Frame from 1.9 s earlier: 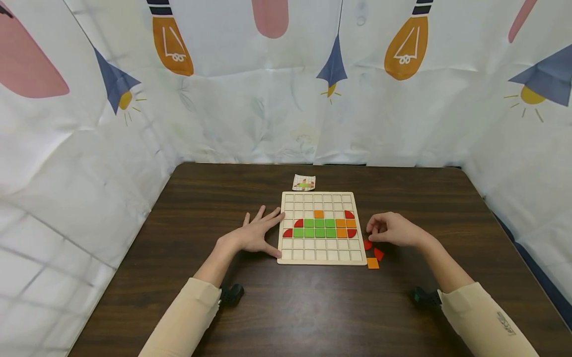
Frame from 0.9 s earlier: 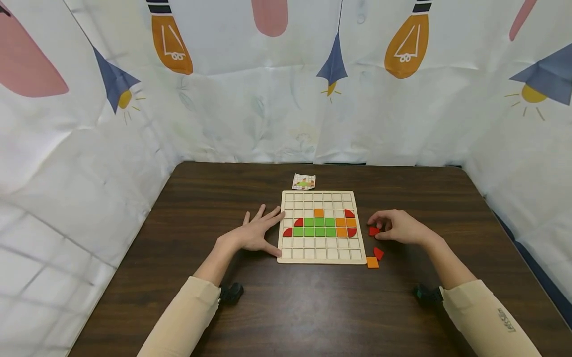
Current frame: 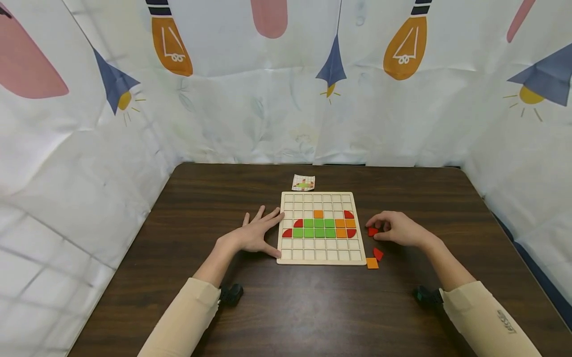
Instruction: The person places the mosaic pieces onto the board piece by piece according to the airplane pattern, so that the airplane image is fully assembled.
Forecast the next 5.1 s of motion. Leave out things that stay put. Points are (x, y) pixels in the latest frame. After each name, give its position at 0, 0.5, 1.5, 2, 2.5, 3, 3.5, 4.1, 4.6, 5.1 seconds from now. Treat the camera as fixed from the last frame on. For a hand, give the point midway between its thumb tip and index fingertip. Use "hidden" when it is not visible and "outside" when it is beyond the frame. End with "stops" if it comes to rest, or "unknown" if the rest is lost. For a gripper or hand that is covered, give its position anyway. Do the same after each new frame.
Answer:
red quarter-circle mosaic tile: (373, 232) (373, 227) (371, 226) (371, 225) (367, 218) (350, 213) (333, 207) (322, 204) (318, 204) (317, 206)
right hand: (365, 234) (365, 231) (363, 230) (365, 227) (361, 221) (343, 216) (326, 209) (313, 205) stops

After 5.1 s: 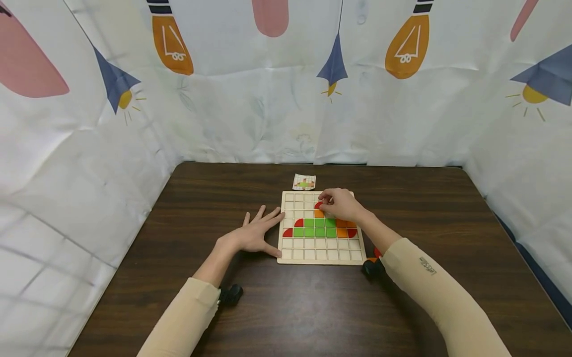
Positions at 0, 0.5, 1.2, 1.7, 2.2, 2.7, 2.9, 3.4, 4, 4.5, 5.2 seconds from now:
orange square mosaic tile: (372, 260) (372, 260) (372, 260) (373, 262) (374, 264) (377, 262) (380, 257) (365, 244) (340, 242) (327, 240) (321, 241)
right hand: (311, 206) (320, 210) (355, 245) (367, 262) (367, 270) (370, 268) (372, 262) (357, 251) (332, 247) (317, 247) (311, 247)

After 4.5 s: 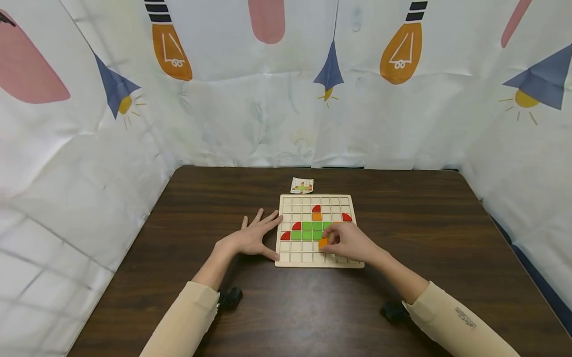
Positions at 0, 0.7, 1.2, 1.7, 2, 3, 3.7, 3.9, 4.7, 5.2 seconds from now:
red quarter-circle mosaic tile: (376, 257) (376, 257) (376, 257) (376, 257) (376, 257) (376, 255) (374, 244) (367, 242) (340, 247) (326, 254)
right hand: (314, 249) (308, 249) (314, 249) (345, 239) (359, 244) (370, 261) (368, 249) (363, 247) (334, 252) (318, 259)

